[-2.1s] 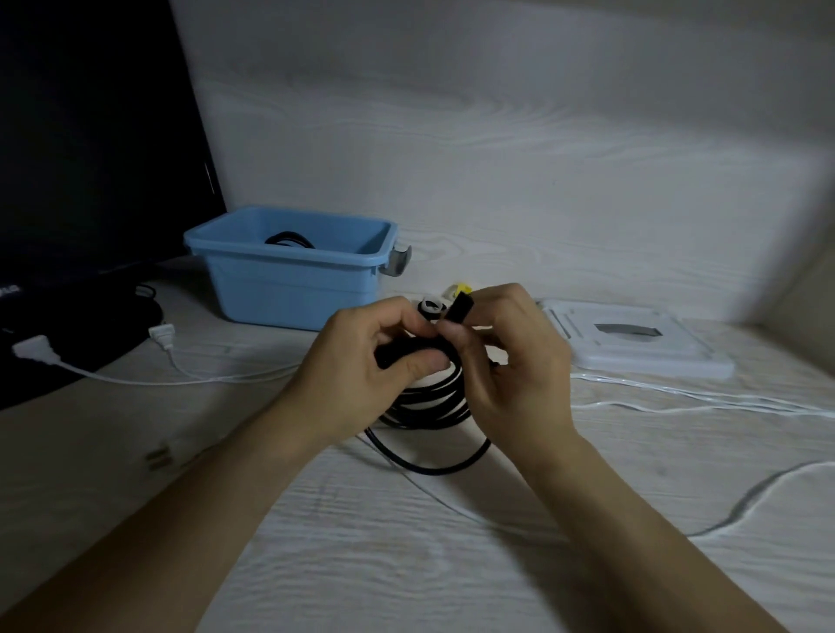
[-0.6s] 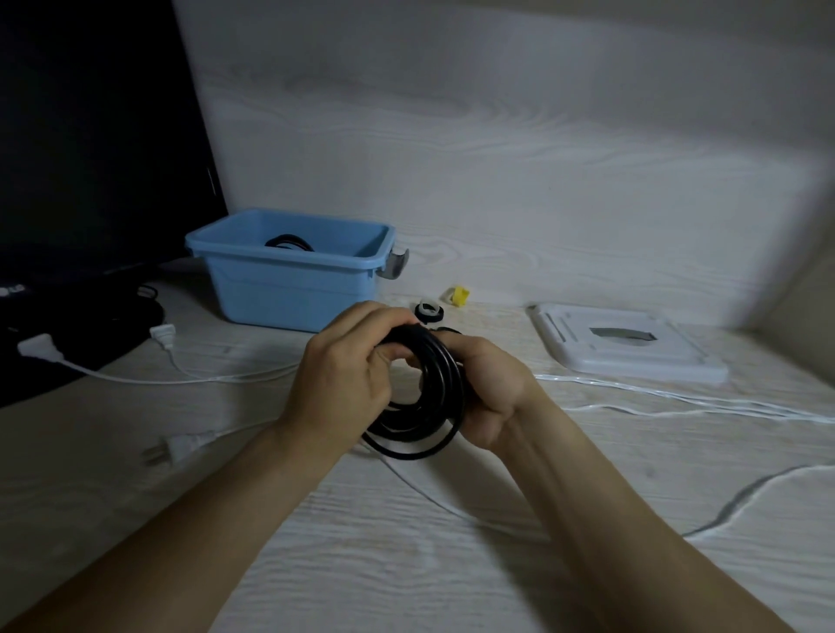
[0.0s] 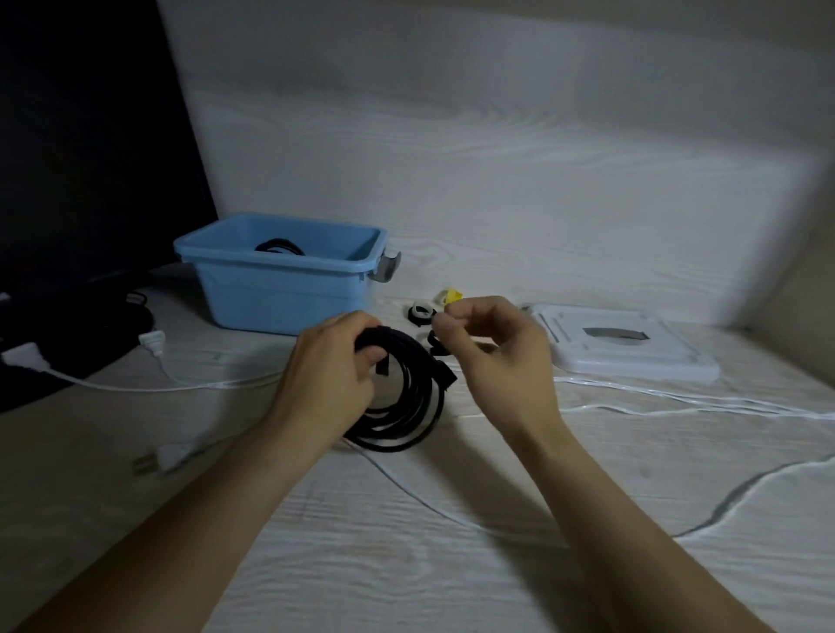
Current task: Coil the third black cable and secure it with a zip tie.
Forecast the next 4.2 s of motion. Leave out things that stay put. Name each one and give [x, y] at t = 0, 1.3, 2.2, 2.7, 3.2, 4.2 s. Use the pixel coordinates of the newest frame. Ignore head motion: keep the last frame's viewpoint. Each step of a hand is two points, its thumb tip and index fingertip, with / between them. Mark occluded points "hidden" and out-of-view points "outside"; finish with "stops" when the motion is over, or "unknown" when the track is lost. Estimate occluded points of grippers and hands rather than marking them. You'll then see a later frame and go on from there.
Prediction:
black coiled cable with tie: [402, 394] [403, 442] [418, 458] [414, 471] [409, 457] [311, 162]
left hand: [371, 346]/[381, 330] [406, 380]/[404, 399] [429, 381]/[417, 390] [436, 386]/[423, 412] [425, 366]/[431, 415] [323, 195]/[317, 224]
right hand: [439, 316]/[446, 318] [410, 356]/[409, 356] [414, 354]/[426, 372] [418, 374]/[416, 366] [435, 335]/[432, 339] [461, 332]/[458, 345]

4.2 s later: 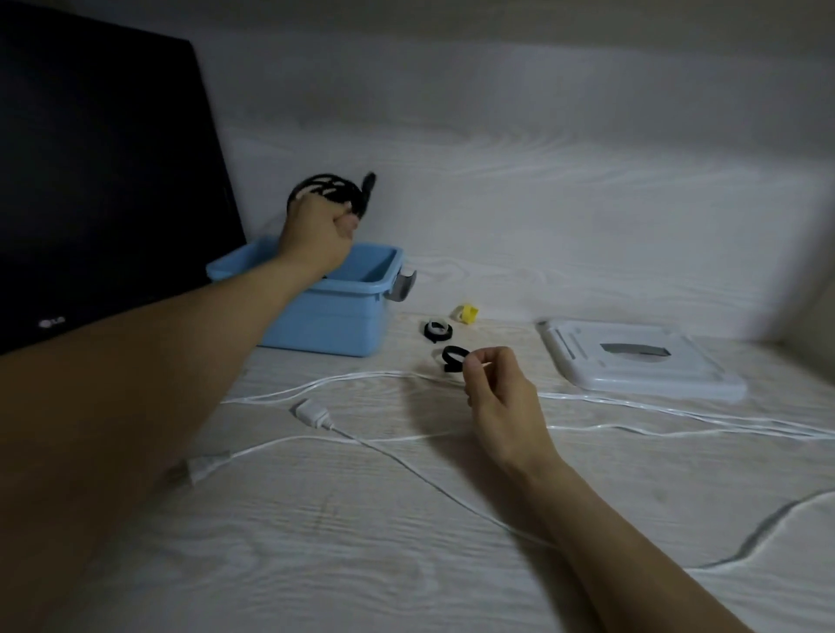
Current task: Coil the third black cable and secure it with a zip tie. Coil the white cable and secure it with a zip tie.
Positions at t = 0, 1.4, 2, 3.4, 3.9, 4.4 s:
black coiled cable with tie: [329, 192] [348, 278] stops
white extension cable: [502, 525] [409, 391] [407, 379] [365, 364] [387, 335] [377, 380]
left hand: [340, 221]/[335, 247] [401, 374]/[398, 391] [340, 322]/[340, 336] [281, 335]/[274, 344] [288, 300]/[293, 308] [328, 306]/[336, 314]
right hand: [470, 352]/[468, 364] [432, 389]/[445, 382] [438, 463]/[461, 447] [471, 402]/[477, 398] [482, 363]/[501, 367] [440, 407]/[454, 424]

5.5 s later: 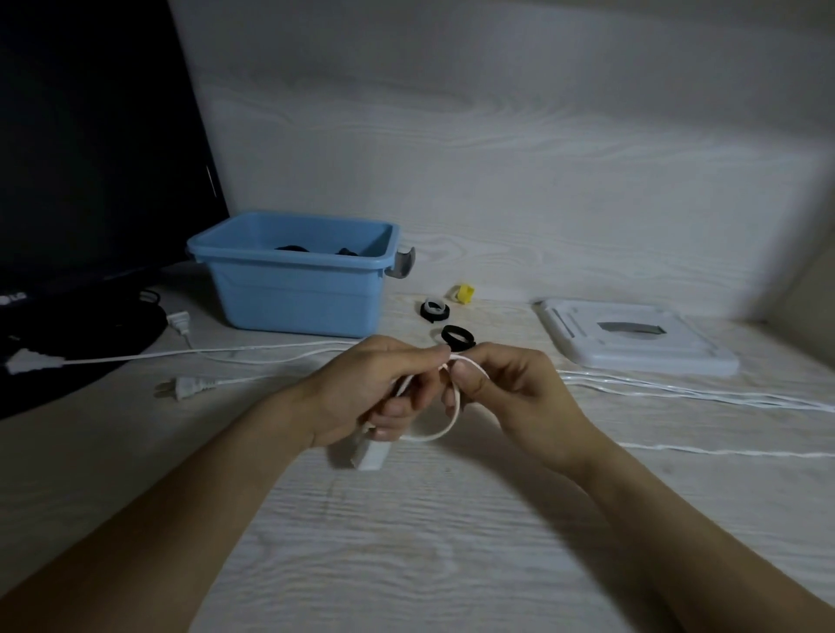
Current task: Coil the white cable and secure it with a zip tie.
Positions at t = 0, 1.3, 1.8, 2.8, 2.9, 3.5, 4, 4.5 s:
white extension cable: [437, 398] [417, 364] [335, 325] [414, 383] [425, 380] [455, 378] [358, 327] [391, 346]
left hand: [457, 354]/[425, 407] [398, 321]/[407, 340] [248, 270]/[260, 284] [436, 351]/[441, 384] [439, 331]/[431, 395] [439, 353]/[448, 357] [312, 297]/[326, 298] [390, 327]/[411, 316]
right hand: [455, 362]/[440, 379] [479, 334]/[482, 341] [454, 379]/[456, 389] [460, 344]/[459, 382] [487, 325]/[480, 367] [467, 347]/[449, 352] [468, 366]/[463, 364] [419, 422]/[383, 407]

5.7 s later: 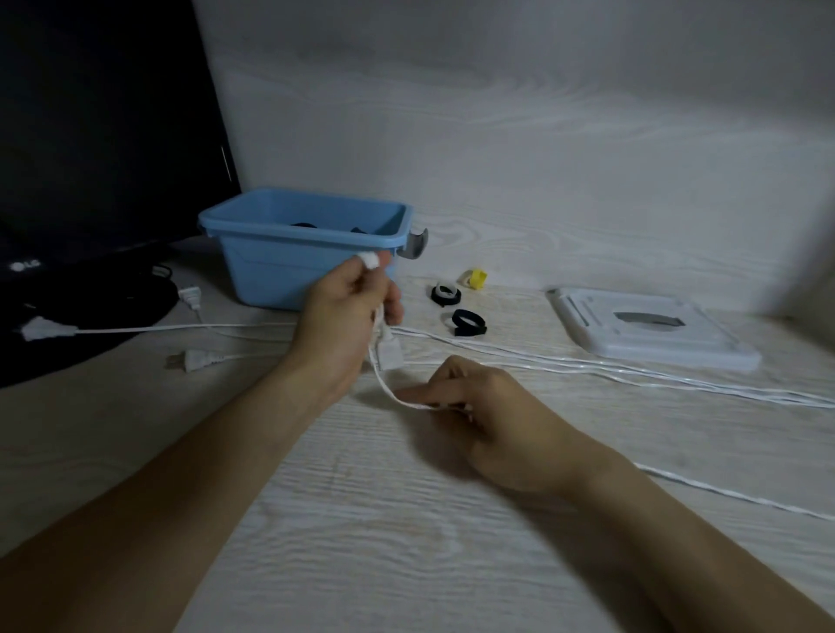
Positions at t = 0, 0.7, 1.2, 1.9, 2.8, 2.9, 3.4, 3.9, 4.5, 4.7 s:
white extension cable: [381, 326] [432, 369] [349, 312] [447, 377] [342, 317] [336, 310] [431, 330] [424, 342] [356, 300] [372, 299]
left hand: [379, 274]/[397, 263] [445, 312]/[411, 352] [273, 243]/[304, 264] [468, 333]/[446, 400] [281, 254]/[312, 272] [301, 259]/[315, 273] [434, 322]/[441, 351] [410, 273]/[388, 323] [300, 231]/[341, 254] [356, 235]/[381, 261]
right hand: [453, 420]/[392, 391] [462, 343]/[463, 341] [467, 380]/[461, 373] [465, 338]/[475, 343] [457, 372]/[455, 378] [434, 404]/[426, 402] [447, 363]/[424, 365] [477, 325]/[489, 353] [429, 412]/[410, 392] [438, 411]/[399, 394]

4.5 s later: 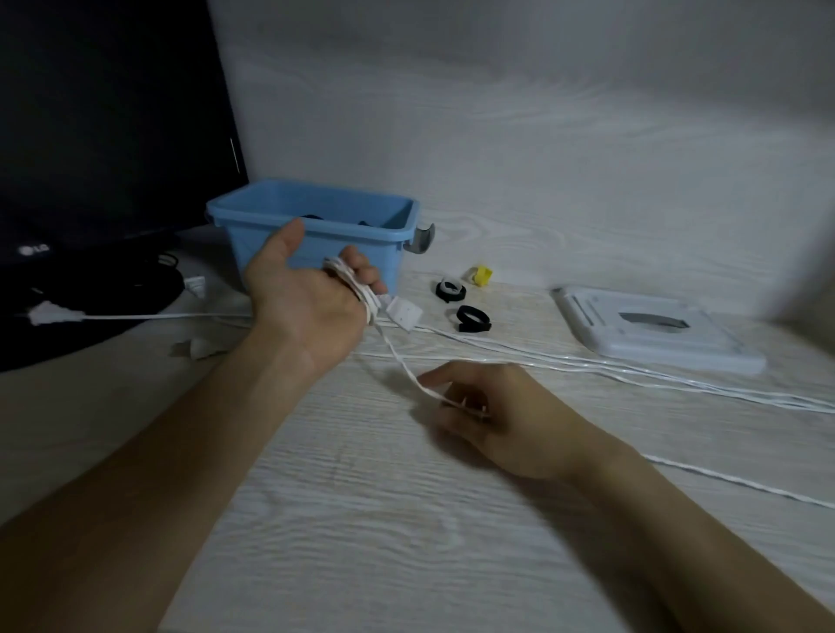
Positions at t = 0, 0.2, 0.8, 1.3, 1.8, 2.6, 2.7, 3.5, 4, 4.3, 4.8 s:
white extension cable: [363, 292] [379, 291] [454, 349] [362, 269] [399, 304] [429, 349] [406, 308] [428, 324] [434, 400] [425, 398] [414, 318]
left hand: [308, 222]/[349, 246] [365, 227]/[388, 254] [480, 343]/[462, 390] [312, 228]/[316, 252] [397, 241]/[420, 265] [431, 294]/[389, 334] [391, 249]/[369, 290] [411, 241]/[466, 311] [493, 317]/[460, 415] [470, 357]/[408, 392] [360, 258]/[372, 295]
right hand: [433, 406]/[414, 386] [442, 405]/[403, 387] [461, 352]/[483, 357] [490, 332]/[478, 344] [432, 402]/[410, 395] [478, 334]/[483, 342] [497, 319]/[486, 324] [428, 417]/[407, 414] [435, 372]/[446, 404] [473, 369]/[482, 373] [485, 340]/[476, 334]

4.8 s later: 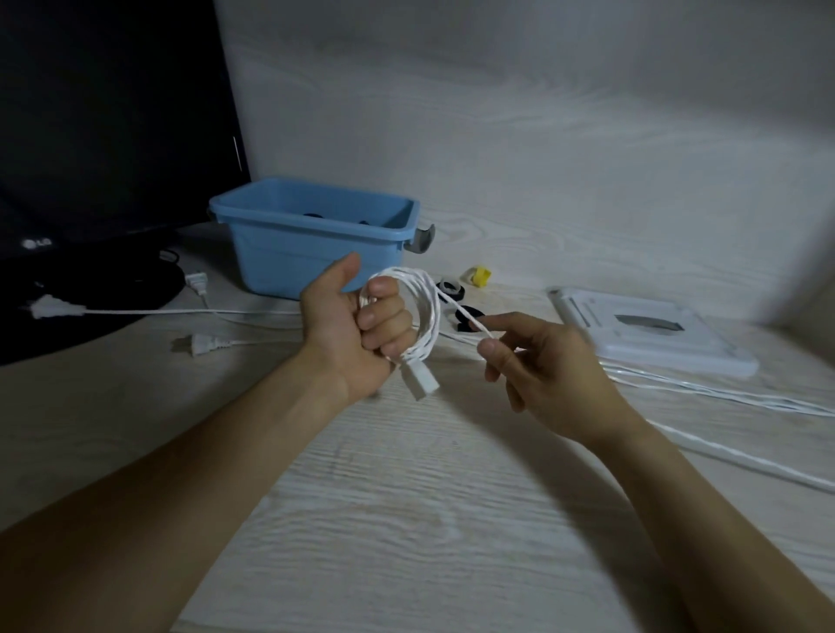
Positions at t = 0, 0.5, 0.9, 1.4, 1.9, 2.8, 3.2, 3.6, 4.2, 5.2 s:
white extension cable: [415, 316] [332, 287] [399, 313] [446, 359] [459, 383] [372, 295] [361, 295] [432, 301] [453, 393] [376, 264]
left hand: [362, 256]/[374, 292] [282, 234]/[321, 251] [407, 277]/[424, 293] [467, 303]/[465, 381] [471, 311]/[464, 365] [322, 263]/[334, 280] [334, 243]/[353, 260] [436, 306]/[454, 317] [481, 335]/[438, 368] [418, 242]/[407, 265]
right hand: [484, 339]/[475, 333] [444, 396]/[440, 395] [433, 429]/[425, 434] [464, 342]/[477, 333] [481, 324]/[460, 341] [491, 336]/[489, 346] [422, 407]/[403, 406] [449, 352]/[434, 345] [483, 351]/[500, 351] [416, 383]/[424, 405]

